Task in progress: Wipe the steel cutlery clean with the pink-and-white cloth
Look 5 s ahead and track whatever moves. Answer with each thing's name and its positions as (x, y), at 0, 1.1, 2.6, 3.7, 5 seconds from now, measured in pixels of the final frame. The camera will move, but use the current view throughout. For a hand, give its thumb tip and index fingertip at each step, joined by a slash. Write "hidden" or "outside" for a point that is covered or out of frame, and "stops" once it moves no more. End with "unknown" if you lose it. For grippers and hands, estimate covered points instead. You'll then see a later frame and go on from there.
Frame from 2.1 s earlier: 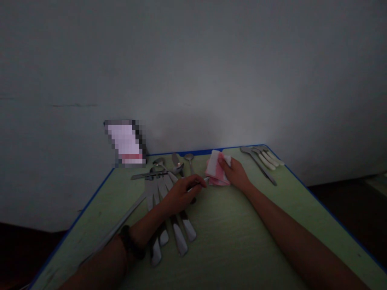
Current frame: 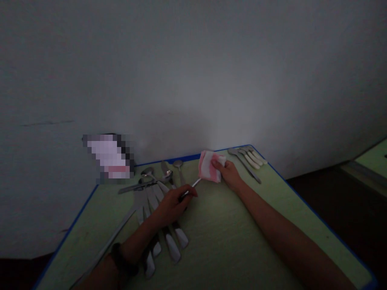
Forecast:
left hand: (191, 196)/(195, 197) (192, 195)/(195, 196) (193, 197)/(197, 199) (195, 193)/(198, 196) (195, 202)/(189, 212)
right hand: (214, 162)/(211, 163) (217, 159)/(210, 170) (207, 167)/(204, 165) (208, 169)/(207, 164) (217, 158)/(211, 159)

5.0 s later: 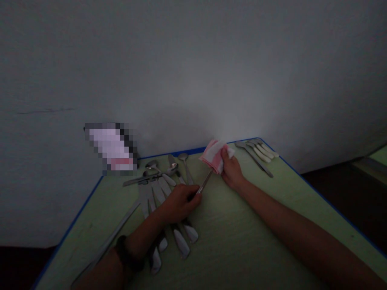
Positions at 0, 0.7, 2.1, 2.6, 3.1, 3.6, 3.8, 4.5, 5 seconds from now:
pink-and-white cloth: (215, 156) (212, 163) (214, 157) (209, 161) (209, 162) (208, 163) (207, 164) (208, 164) (211, 160)
right hand: (224, 150)/(217, 152) (215, 156)/(213, 155) (223, 150)/(216, 152) (216, 154)/(211, 155) (215, 155)/(209, 155) (213, 156)/(207, 157) (213, 157)/(207, 158) (214, 155)/(207, 158) (219, 151)/(212, 154)

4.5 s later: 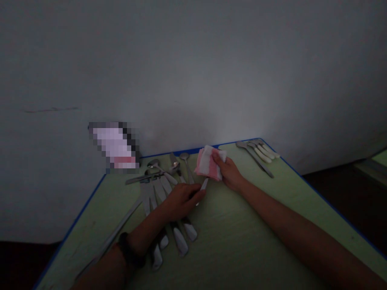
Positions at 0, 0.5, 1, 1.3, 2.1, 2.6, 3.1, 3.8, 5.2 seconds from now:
pink-and-white cloth: (209, 163) (212, 159) (213, 162) (213, 160) (212, 160) (216, 160) (215, 160) (219, 159) hidden
steel spoon: (206, 180) (207, 177) (205, 175) (199, 174) (205, 176) (208, 177) (207, 175) (209, 177) (212, 174)
left hand: (205, 193)/(196, 203) (203, 190)/(197, 202) (199, 183)/(195, 196) (194, 177)/(193, 193) (204, 185)/(197, 198) (204, 186)/(197, 201) (203, 183)/(194, 198) (201, 191)/(203, 197) (205, 189)/(200, 204)
right hand: (215, 155)/(209, 157) (221, 150)/(213, 153) (215, 161)/(215, 156) (217, 154)/(216, 151) (221, 151)/(214, 153) (226, 153)/(217, 158) (224, 151)/(216, 152) (229, 150)/(221, 152) unknown

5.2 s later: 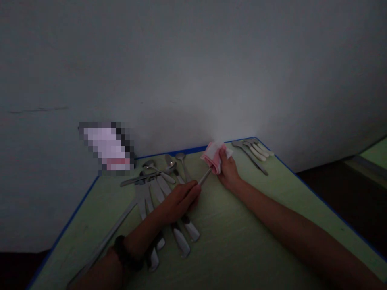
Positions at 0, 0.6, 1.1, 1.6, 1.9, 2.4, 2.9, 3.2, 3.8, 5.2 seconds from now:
pink-and-white cloth: hidden (206, 160) (206, 162) (202, 188) (202, 185) (205, 182) (202, 182) (204, 178) (203, 180) (204, 187)
steel spoon: (207, 173) (207, 164) (209, 159) (196, 178) (187, 174) (189, 174) (189, 169) (172, 164) hidden (183, 170)
left hand: (201, 188)/(196, 203) (202, 187)/(196, 197) (200, 185)/(197, 192) (187, 171)/(186, 176) (177, 168)/(178, 175) (181, 167)/(182, 171) (186, 169)/(189, 175) (170, 163)/(174, 165) unknown

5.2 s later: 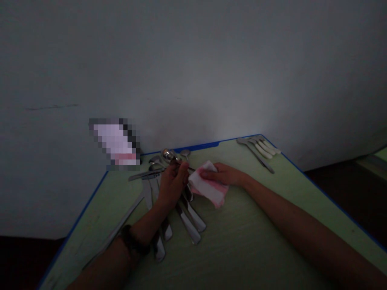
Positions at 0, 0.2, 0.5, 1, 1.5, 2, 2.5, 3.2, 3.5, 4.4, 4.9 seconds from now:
pink-and-white cloth: (208, 184) (207, 182) (209, 180) (211, 179) (212, 175) (210, 181) (211, 180) (213, 178) (211, 180) (207, 181) (209, 179)
steel spoon: (187, 167) (183, 165) (176, 163) (184, 162) (192, 157) (191, 166) (196, 165) (195, 167) (190, 166) (179, 165) (177, 165)
right hand: (201, 176)/(202, 183) (202, 173)/(204, 182) (203, 170)/(204, 178) (206, 165)/(205, 175) (206, 165)/(205, 172) (202, 171)/(203, 179) (203, 170)/(204, 178) (205, 167)/(205, 175) (203, 170)/(203, 179) stops

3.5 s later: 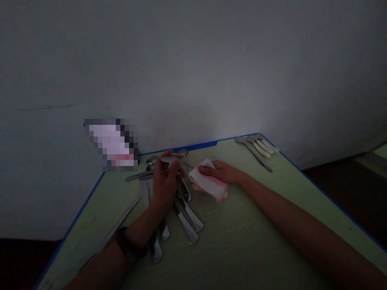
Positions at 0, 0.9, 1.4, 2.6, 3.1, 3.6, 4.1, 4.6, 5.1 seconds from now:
pink-and-white cloth: (208, 180) (204, 181) (207, 178) (208, 182) (211, 180) (211, 185) (214, 176) (217, 177) (221, 177)
steel spoon: (187, 166) (177, 165) (174, 165) (194, 167) (195, 166) (198, 171) (199, 171) (189, 151) (196, 144)
left hand: (177, 161)/(172, 152) (162, 157)/(150, 155) (160, 157)/(152, 157) (176, 163)/(175, 150) (181, 166)/(174, 148) (187, 168)/(182, 153) (196, 175)/(192, 154) (176, 140)/(171, 129) (184, 138)/(180, 126)
right hand: (200, 170)/(201, 179) (199, 172)/(200, 180) (201, 170)/(202, 179) (201, 173)/(204, 181) (203, 172)/(204, 179) (205, 173)/(204, 180) (204, 162)/(206, 174) (207, 168)/(209, 177) (214, 157)/(204, 149)

